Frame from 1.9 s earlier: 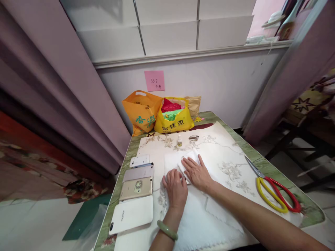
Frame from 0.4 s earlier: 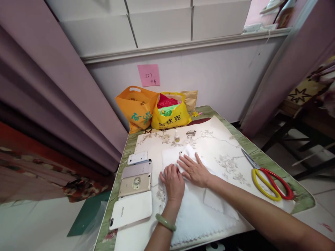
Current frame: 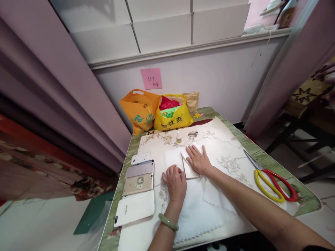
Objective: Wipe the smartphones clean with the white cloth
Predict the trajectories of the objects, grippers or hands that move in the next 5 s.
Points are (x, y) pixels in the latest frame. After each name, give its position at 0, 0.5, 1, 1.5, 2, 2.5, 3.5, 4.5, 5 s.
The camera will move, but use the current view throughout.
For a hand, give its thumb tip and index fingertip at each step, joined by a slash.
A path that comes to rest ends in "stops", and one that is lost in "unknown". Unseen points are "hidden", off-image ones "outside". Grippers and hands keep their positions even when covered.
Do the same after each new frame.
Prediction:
white cloth: (202, 194) (203, 197) (202, 195) (207, 189) (209, 188) (202, 187) (210, 186) (212, 186) (205, 189)
left hand: (180, 173)/(182, 172) (178, 172)/(181, 170) (178, 173)/(181, 172) (176, 172)/(177, 166) (204, 178)/(197, 162) (195, 163)/(194, 152) (204, 172)/(201, 160) (207, 172)/(203, 159) (201, 164)/(196, 152)
right hand: (187, 158)/(186, 148) (184, 175)/(180, 162) (190, 161)/(188, 151) (209, 151)/(204, 148) (207, 146)/(202, 148) (201, 155)/(196, 152) (202, 150)/(199, 152) stops

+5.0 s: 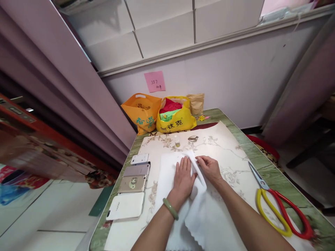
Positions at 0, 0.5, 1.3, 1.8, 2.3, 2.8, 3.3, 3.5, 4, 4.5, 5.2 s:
gold smartphone with white front: (181, 168) (181, 168) (181, 168) (181, 168) (183, 170) (181, 167) (172, 168) (175, 170) (175, 170) (176, 171) (178, 170)
white cloth: (195, 200) (197, 200) (194, 200) (194, 196) (201, 205) (198, 202) (193, 203) (190, 207) (189, 206) (188, 204) (188, 203)
left hand: (194, 173)/(191, 159) (191, 175)/(186, 161) (194, 170)/(195, 158) (231, 214)/(240, 196) (187, 177)/(182, 171) (184, 175)/(178, 161) (164, 168)/(174, 164) (167, 168)/(176, 165) (169, 169)/(175, 166) stops
right hand: (199, 158)/(196, 159) (198, 159)/(196, 159) (199, 158)/(196, 157) (198, 168)/(199, 164) (196, 186)/(194, 177) (198, 166)/(200, 168) (201, 156)/(204, 153) (188, 162)/(191, 157) (178, 172)/(175, 170) (188, 157)/(190, 156) (179, 167)/(177, 165)

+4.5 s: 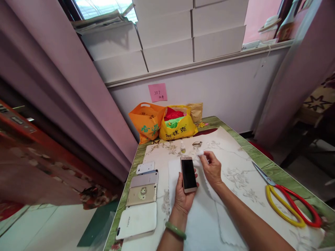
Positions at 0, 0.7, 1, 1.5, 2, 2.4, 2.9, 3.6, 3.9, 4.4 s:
gold smartphone with white front: (188, 174) (190, 172) (192, 172) (191, 172) (194, 173) (198, 174) (198, 177) (198, 176) (192, 174) (189, 173)
left hand: (182, 172)/(189, 169) (183, 171)/(188, 168) (184, 171)/(190, 169) (184, 173)/(189, 170) (186, 173)/(190, 171) (190, 173)/(197, 172) (190, 172)/(200, 173) (188, 173)/(195, 173) (183, 173)/(189, 170) (182, 173)/(191, 169)
right hand: (200, 158)/(201, 158) (192, 169)/(190, 168) (194, 171)/(192, 169) (190, 179)/(189, 178) (192, 179)/(189, 177) (202, 162)/(201, 161) (201, 163)/(200, 160) (195, 171)/(193, 170) (195, 173)/(193, 172) (196, 183)/(194, 180)

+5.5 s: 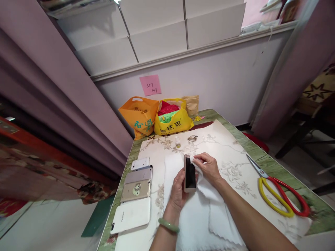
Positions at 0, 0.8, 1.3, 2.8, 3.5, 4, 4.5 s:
gold smartphone with white front: (189, 174) (192, 176) (191, 175) (183, 170) (185, 171) stops
white cloth: (205, 201) (205, 199) (205, 199) (201, 200) (200, 201) (203, 200) (207, 194)
left hand: (185, 171)/(190, 167) (190, 176)/(191, 169) (188, 176)/(190, 167) (175, 168)/(181, 164) (178, 169)/(184, 166) (180, 169)/(185, 165) (179, 168)/(188, 167)
right hand: (193, 160)/(194, 159) (194, 158)/(193, 156) (194, 158)/(193, 156) (188, 171)/(187, 169) (184, 176)/(181, 174) (191, 162)/(190, 161) (211, 152)/(210, 150)

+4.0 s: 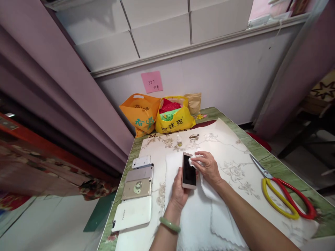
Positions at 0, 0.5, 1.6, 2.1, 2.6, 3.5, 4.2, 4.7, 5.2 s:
gold smartphone with white front: (189, 171) (189, 171) (186, 169) (185, 172) (184, 172) (186, 173) (186, 173) (188, 179) (184, 172)
white cloth: (205, 199) (209, 194) (209, 192) (205, 196) (202, 199) (203, 196) (210, 193) (215, 201) (212, 199)
left hand: (181, 167)/(187, 164) (181, 167)/(189, 166) (177, 168)/(186, 164) (177, 169)/(186, 166) (176, 171)/(182, 167) (179, 170)/(184, 166) (179, 170)/(186, 166) (181, 176)/(186, 172) (177, 171)/(182, 167)
right hand: (193, 161)/(192, 160) (214, 151)/(212, 149) (201, 157)/(200, 157) (197, 155)/(198, 159) (191, 165)/(190, 166) (183, 178)/(184, 178) (215, 199)/(218, 188) (243, 232)/(242, 235) (196, 151)/(200, 155)

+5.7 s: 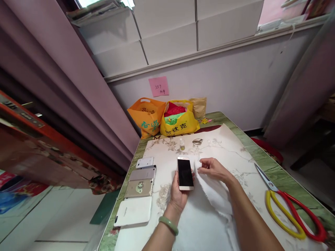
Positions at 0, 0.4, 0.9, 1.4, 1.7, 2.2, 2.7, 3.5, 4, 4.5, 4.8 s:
gold smartphone with white front: (185, 174) (186, 174) (186, 174) (184, 174) (185, 176) (184, 175) (183, 174) (183, 172) (187, 171) stops
white cloth: (209, 199) (204, 202) (203, 203) (197, 207) (197, 203) (199, 196) (199, 178) (197, 204) (204, 206) stops
right hand: (198, 170)/(204, 172) (198, 158)/(197, 156) (187, 166)/(185, 162) (185, 183)/(181, 183) (185, 166)/(183, 163) (183, 168)/(181, 168) (183, 182)/(183, 183) (181, 183)/(178, 184) (200, 160)/(200, 160) (185, 181)/(179, 178) (189, 170)/(184, 163)

